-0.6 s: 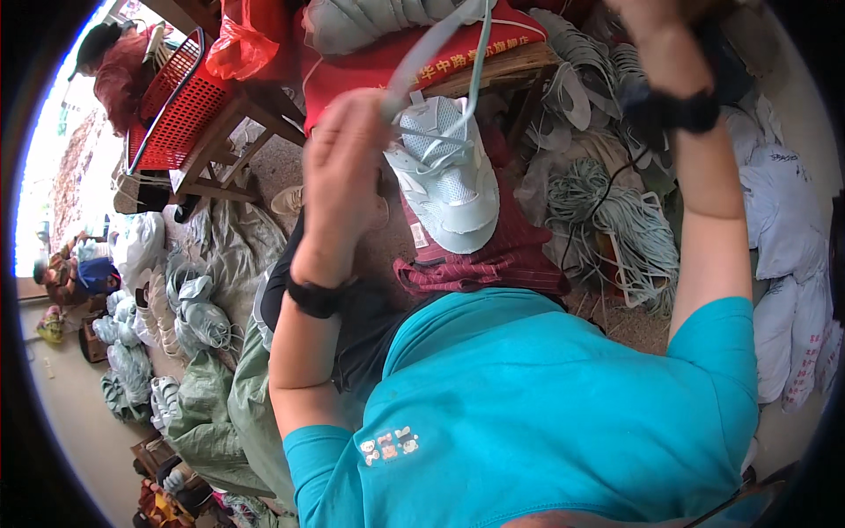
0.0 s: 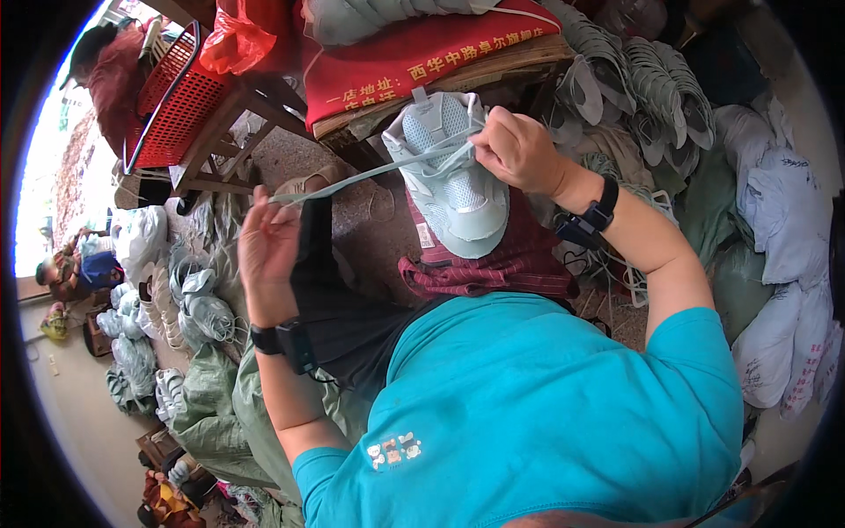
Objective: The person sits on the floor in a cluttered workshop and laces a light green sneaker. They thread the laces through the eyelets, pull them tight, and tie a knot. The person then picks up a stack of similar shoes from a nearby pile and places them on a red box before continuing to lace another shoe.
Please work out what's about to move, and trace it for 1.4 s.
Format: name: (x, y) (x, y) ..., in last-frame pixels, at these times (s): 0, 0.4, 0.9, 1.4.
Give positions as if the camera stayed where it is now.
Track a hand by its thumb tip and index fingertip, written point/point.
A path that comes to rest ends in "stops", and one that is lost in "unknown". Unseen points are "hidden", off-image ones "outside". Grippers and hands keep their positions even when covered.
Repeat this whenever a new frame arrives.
light green shoelace: (429, 154) (439, 145) (446, 154) (451, 155)
left hand: (259, 196)/(260, 179) (188, 207)/(185, 188) (218, 208)/(217, 195) (405, 164)/(409, 168)
right hand: (485, 143)/(484, 136) (655, 51)/(645, 40) (598, 93)/(600, 82) (488, 138)/(490, 147)

